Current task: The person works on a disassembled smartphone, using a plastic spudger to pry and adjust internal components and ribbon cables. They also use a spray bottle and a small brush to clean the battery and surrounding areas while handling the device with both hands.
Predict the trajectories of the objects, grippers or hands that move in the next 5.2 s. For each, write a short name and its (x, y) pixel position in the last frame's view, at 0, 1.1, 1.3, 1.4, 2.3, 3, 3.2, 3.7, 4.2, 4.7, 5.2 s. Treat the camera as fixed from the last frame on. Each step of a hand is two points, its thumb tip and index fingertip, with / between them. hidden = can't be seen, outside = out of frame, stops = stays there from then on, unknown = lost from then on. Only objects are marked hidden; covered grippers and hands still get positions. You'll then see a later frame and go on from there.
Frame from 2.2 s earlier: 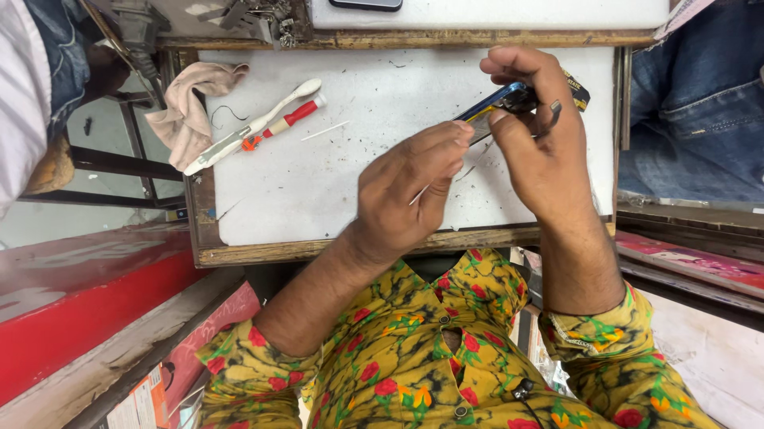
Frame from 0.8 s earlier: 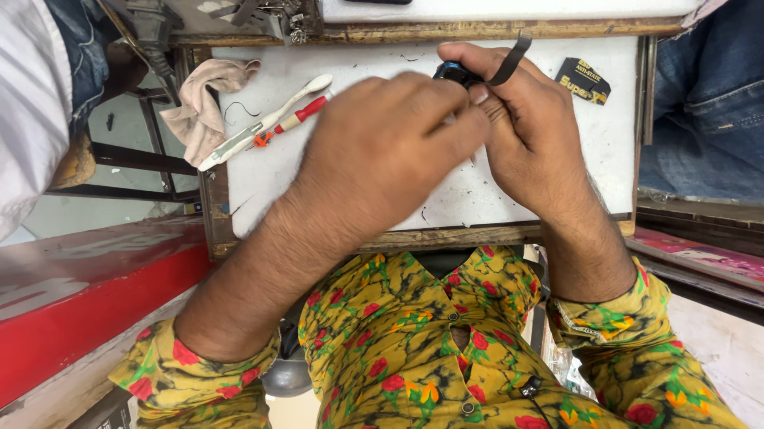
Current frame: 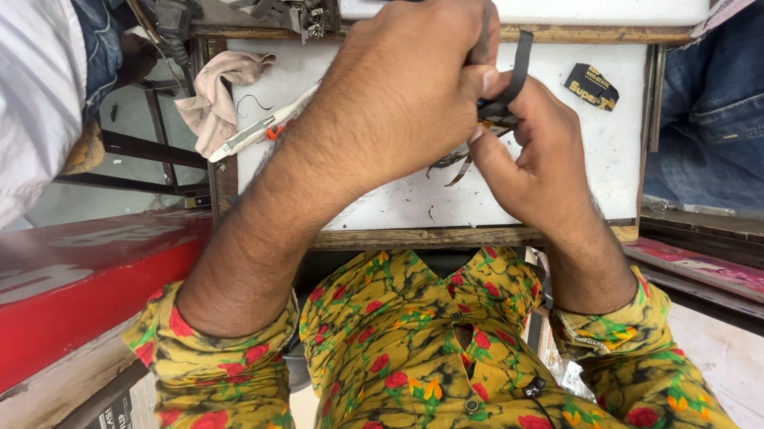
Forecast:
opened blue smartphone: (475, 133) (474, 125) (472, 119) (469, 119) (468, 99) (490, 119) (497, 125) (494, 123) (582, 173) (579, 179) (452, 155)
black plastic pry card with gold print: (592, 87) (592, 87) (592, 87) (592, 87) (592, 87) (592, 87) (592, 87) (592, 87) (602, 91) (516, 110) (379, 141)
metal tweezers: hidden (419, 192) (440, 207) hidden hidden (498, 58) (509, 57) (577, 101) (743, 177) (728, 176) (440, 99)
left hand: (497, 75)/(474, 54) (453, 149)/(455, 133) (467, 154)/(471, 132) (473, 152)/(485, 137) (472, 162)/(481, 144) (476, 101)/(481, 41) (495, 97)/(488, 59) (515, 122)/(483, 69) (562, 94)/(573, 82) (546, 72)/(567, 53) (354, 146)/(350, 130)
right hand: (474, 124)/(478, 89) (506, 105)/(495, 86) (505, 102)/(494, 86) (505, 102)/(491, 84) (492, 108)/(481, 89) (481, 130)/(482, 104) (480, 134)/(483, 111) (505, 131)/(508, 123) (667, 176)/(655, 166) (644, 169)/(637, 165) (450, 130)/(455, 115)

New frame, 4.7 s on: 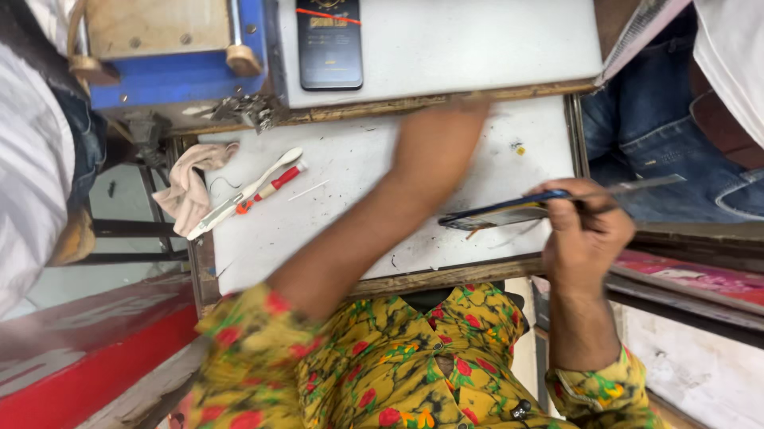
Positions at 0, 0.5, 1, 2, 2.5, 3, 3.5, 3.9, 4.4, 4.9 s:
opened blue smartphone: (507, 211) (384, 215) (374, 214) (379, 220) (378, 207) (375, 212) (371, 203) (372, 210) (379, 207) (380, 215)
black plastic pry card with gold print: (434, 167) (308, 221) (365, 234) (375, 211) (345, 207) (398, 176) (403, 180) (373, 192) (363, 185) (344, 199)
metal tweezers: (633, 187) (372, 166) (421, 144) (427, 133) (420, 146) (404, 119) (400, 72) (397, 37) stops
left hand: (467, 123)/(480, 105) (301, 221)/(295, 209) (350, 215)/(362, 200) (370, 193)/(365, 176) (375, 213)/(354, 163) (380, 151)/(369, 140) (388, 56)/(374, 53) (350, 188)/(347, 178) (343, 197)/(341, 187) (333, 205)/(339, 194)
right hand: (555, 195)/(552, 192) (378, 195)/(379, 182) (385, 186)/(382, 177) (401, 173)/(371, 159) (392, 173)/(381, 162) (389, 177)/(387, 154) (397, 182)/(400, 169) (380, 202)/(386, 163) (404, 154)/(337, 171) (404, 156)/(349, 177)

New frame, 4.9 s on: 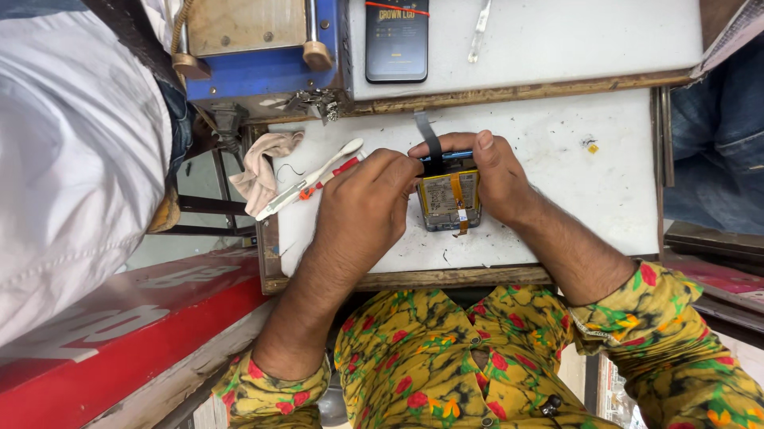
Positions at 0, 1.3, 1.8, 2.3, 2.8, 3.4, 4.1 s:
black plastic pry card with gold print: (427, 168) (422, 187) (417, 170) (413, 174) (417, 185) (402, 182) (432, 203)
left hand: (405, 179)/(414, 168) (403, 184)/(409, 174) (414, 178)/(405, 179) (410, 187)/(406, 185) (399, 195)/(408, 178) (397, 195)/(388, 189) (401, 191)/(419, 179)
right hand: (485, 136)/(420, 155) (476, 137)/(420, 154) (479, 140)/(417, 154) (469, 139)/(415, 157) (461, 140)/(415, 157) (467, 137)/(419, 155) (469, 139)/(420, 155)

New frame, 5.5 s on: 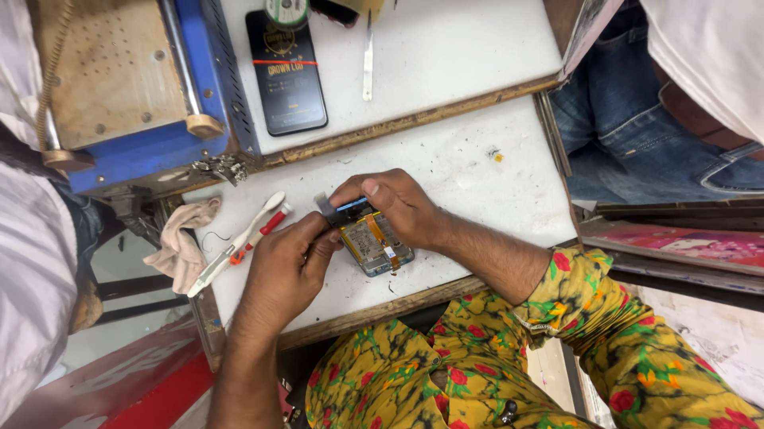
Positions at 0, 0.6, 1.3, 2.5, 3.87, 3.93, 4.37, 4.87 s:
opened blue smartphone: (372, 237) (371, 234) (368, 241) (365, 236) (363, 237) (364, 238) (369, 231) (375, 208)
black plastic pry card with gold print: (338, 220) (334, 218) (331, 230) (338, 221) (334, 224) (329, 233) (335, 192) (345, 160)
left hand: (336, 235)/(333, 232) (338, 228)/(336, 224) (336, 242)/(332, 230) (336, 226)/(331, 221) (340, 231)/(329, 233) (340, 232)/(328, 235) (328, 207)/(316, 222) outside
right hand: (369, 185)/(338, 205) (374, 185)/(341, 200) (374, 183)/(342, 204) (377, 185)/(340, 201) (382, 185)/(343, 202) (381, 185)/(343, 202) (378, 151)/(345, 163) (391, 126)/(353, 137)

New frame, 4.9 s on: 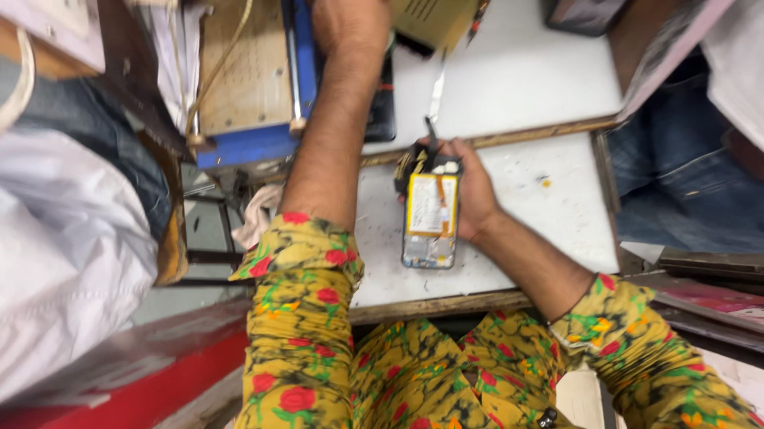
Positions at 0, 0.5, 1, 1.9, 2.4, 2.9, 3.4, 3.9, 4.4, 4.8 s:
opened blue smartphone: (432, 211) (433, 205) (432, 220) (437, 226) (439, 227) (438, 225) (439, 211) (441, 212) (427, 223) (424, 223)
black plastic pry card with gold print: (411, 166) (412, 158) (406, 175) (399, 192) (399, 191) (401, 191) (405, 174) (408, 175) (401, 188) (397, 206)
clear spray bottle: hidden (374, 138) (352, 250) (379, 245) (382, 242) (372, 225) (364, 94) outside hidden hidden
left hand: outside (381, 154)/(363, 86) (373, 253)/(344, 196) (396, 253)/(388, 204) (396, 257)/(396, 206) (390, 235)/(368, 176) outside (401, 90)/(383, 86) (398, 193)/(394, 178) (396, 205)/(392, 203)
right hand: (456, 139)/(420, 146) (459, 130)/(424, 136) (445, 144)/(415, 154) (437, 151)/(410, 167) (441, 151)/(411, 165) (442, 144)/(411, 160) (449, 134)/(420, 151) (455, 135)/(421, 148) (440, 164)/(415, 177) (439, 168)/(412, 184)

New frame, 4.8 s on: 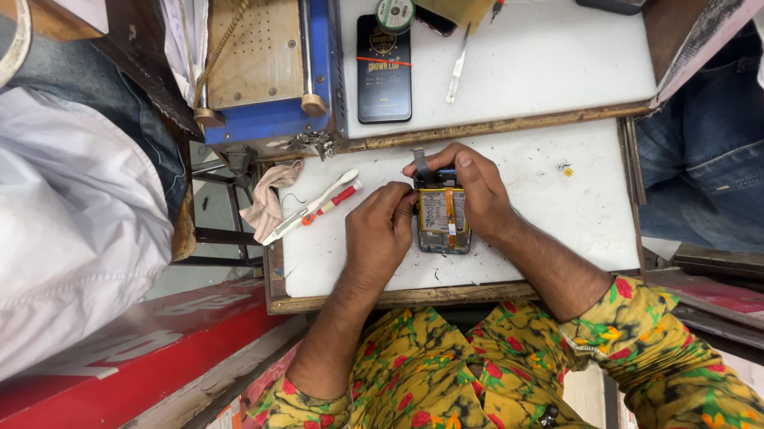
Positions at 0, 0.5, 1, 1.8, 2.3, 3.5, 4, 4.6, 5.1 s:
black plastic pry card with gold print: (414, 193) (416, 189) (417, 194) (402, 206) hidden hidden (394, 191) (436, 210) (419, 195)
left hand: (413, 192)/(409, 190) (417, 194)/(408, 200) (416, 196)/(411, 204) (410, 201)/(405, 197) (416, 200)/(418, 192) (390, 207)/(394, 192) (389, 198)/(383, 185) (410, 204)/(425, 184) (399, 205)/(408, 177)

